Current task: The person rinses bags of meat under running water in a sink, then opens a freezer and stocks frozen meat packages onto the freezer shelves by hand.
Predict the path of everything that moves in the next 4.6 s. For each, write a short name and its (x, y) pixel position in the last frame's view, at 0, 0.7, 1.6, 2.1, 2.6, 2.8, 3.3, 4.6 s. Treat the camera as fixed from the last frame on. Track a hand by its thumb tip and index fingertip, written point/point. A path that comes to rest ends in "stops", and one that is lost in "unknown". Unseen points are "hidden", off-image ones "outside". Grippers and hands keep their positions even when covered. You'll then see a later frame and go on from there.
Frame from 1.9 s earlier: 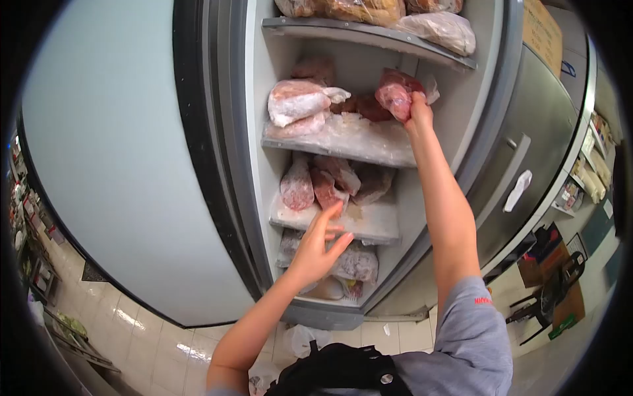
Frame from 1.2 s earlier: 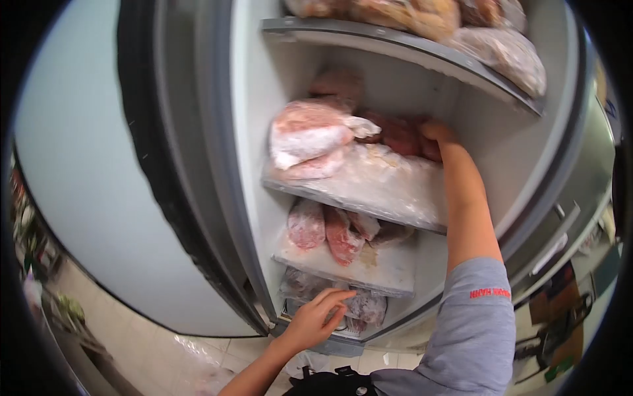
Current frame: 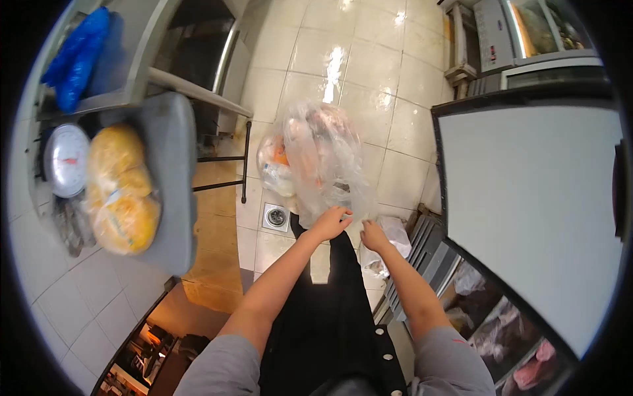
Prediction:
pale pink meat package: hidden (325, 116) (496, 347) hidden hidden hidden hidden hidden
left hand: (348, 221)/(346, 213) (296, 142)/(303, 122) (463, 303)/(473, 296) unknown
right hand: (361, 233)/(362, 224) (324, 125)/(320, 118) (455, 343)/(477, 326) unknown

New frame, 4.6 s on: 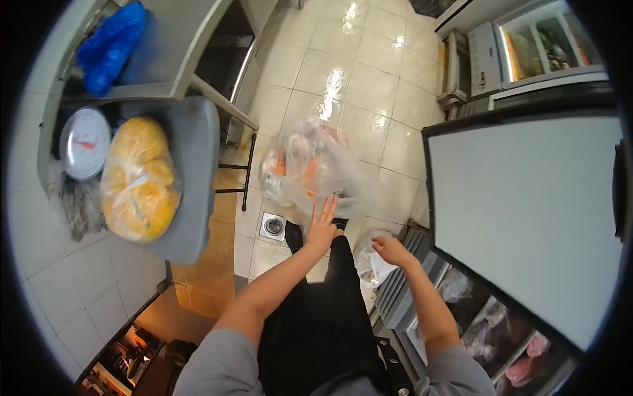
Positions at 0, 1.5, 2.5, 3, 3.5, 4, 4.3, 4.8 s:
left hand: (332, 231)/(332, 220) (330, 193)/(332, 181) unknown
right hand: (376, 245)/(375, 239) (346, 157)/(343, 151) unknown

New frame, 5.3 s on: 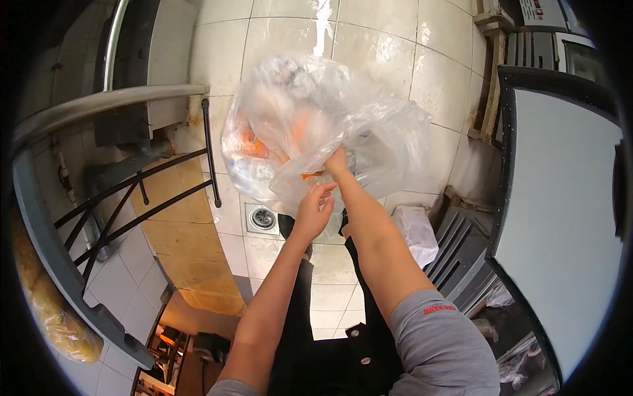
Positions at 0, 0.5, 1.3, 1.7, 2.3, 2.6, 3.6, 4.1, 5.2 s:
knotted white bag of meat: (346, 150) (451, 349) hidden hidden hidden hidden hidden hidden hidden
left hand: (333, 200)/(333, 185) (393, 362)/(400, 311) unknown
right hand: (322, 148)/(327, 144) (464, 371)/(447, 364) unknown

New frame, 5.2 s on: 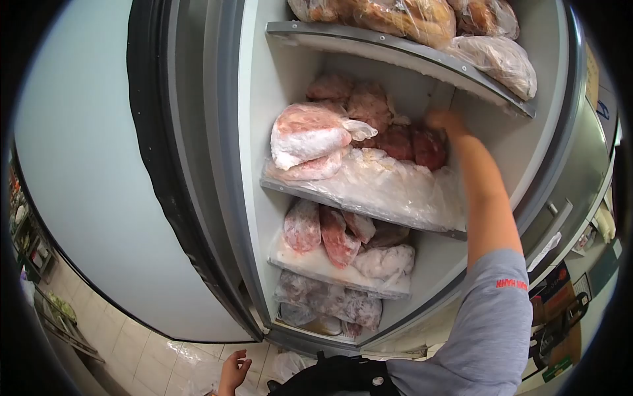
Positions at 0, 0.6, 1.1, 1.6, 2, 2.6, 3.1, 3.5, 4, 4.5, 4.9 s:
frosty white and red meat package: (359, 226) (359, 226) (354, 217) (337, 234) (319, 276) (433, 131) (399, 117) (397, 131) stops
left hand: (251, 361)/(244, 353) (265, 353)/(263, 342) (271, 361)/(274, 348) (327, 281)/(327, 264) (317, 308)/(318, 296) (333, 318)/(336, 281) (280, 301)/(279, 287) (318, 298)/(319, 281) (312, 274)/(312, 262) (323, 274)/(324, 272) (349, 231)/(340, 242)
right hand: (424, 123)/(427, 118) (369, 214)/(376, 216) (353, 196)/(357, 187) (360, 232)/(358, 219) (334, 321)/(351, 284) (447, 145)/(455, 147) (401, 134)/(413, 125) (400, 129)/(400, 117) (398, 110)/(405, 111) (350, 240)/(364, 250) (352, 270)/(364, 257)

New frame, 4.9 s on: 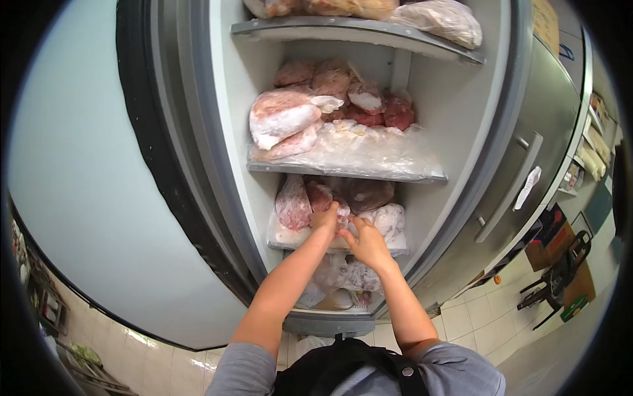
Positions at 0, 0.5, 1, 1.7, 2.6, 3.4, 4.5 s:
red meat slab in plastic: (329, 205) (355, 237) (427, 201) (385, 85) (391, 89) (384, 94) (384, 94)
frosted oval pink meat package: (293, 204) (293, 204) (293, 204) (293, 204) (293, 204) (300, 203) (416, 155)
left hand: (336, 200)/(331, 213) (346, 251)/(348, 249) (417, 268)/(382, 213) (287, 292)/(281, 277) (316, 271)/(316, 259) (289, 197)/(285, 197) (314, 317)/(322, 308)
right hand: (346, 231)/(355, 218) (374, 257)/(370, 248) (469, 234)/(438, 214) (390, 98)/(394, 76) (376, 73)/(390, 73) (308, 196)/(317, 201) (463, 152)/(429, 145)

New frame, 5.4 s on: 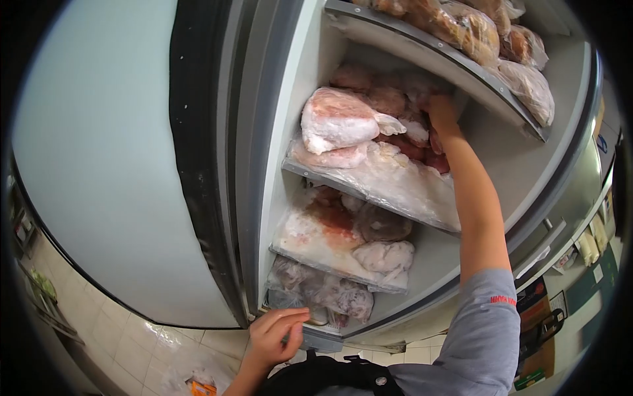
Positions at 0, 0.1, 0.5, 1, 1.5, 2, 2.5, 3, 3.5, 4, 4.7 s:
frosted oval pink meat package: (420, 91) (421, 89) (433, 97) stops
large frosty knotted meat bag: (339, 120) (339, 120) (339, 120) (361, 121) (388, 104) (390, 75) (386, 83) (398, 87) stops
flat frosty pink meat package: (331, 155) (331, 155) (331, 155) (331, 155) (331, 155) (331, 155) (331, 155) (327, 144) (330, 124) (342, 137) (363, 59)
left hand: (295, 323)/(302, 319) (307, 324)/(313, 319) (325, 233)/(315, 197) (385, 186)/(366, 147) (349, 261)/(358, 232) (241, 320)/(243, 308) (236, 337)/(238, 329) (321, 203)/(311, 171) (329, 168)/(310, 140) (334, 185)/(316, 147) (354, 81)/(351, 73)
right hand: (421, 105)/(428, 99) (421, 105)/(427, 98) (398, 99)/(389, 142) (391, 103)/(372, 120) (419, 103)/(399, 104) (391, 63)/(403, 64) (386, 79)/(402, 77) (359, 128)/(353, 157) (374, 99)/(365, 114) (362, 118)/(357, 122) (374, 48)/(373, 54)

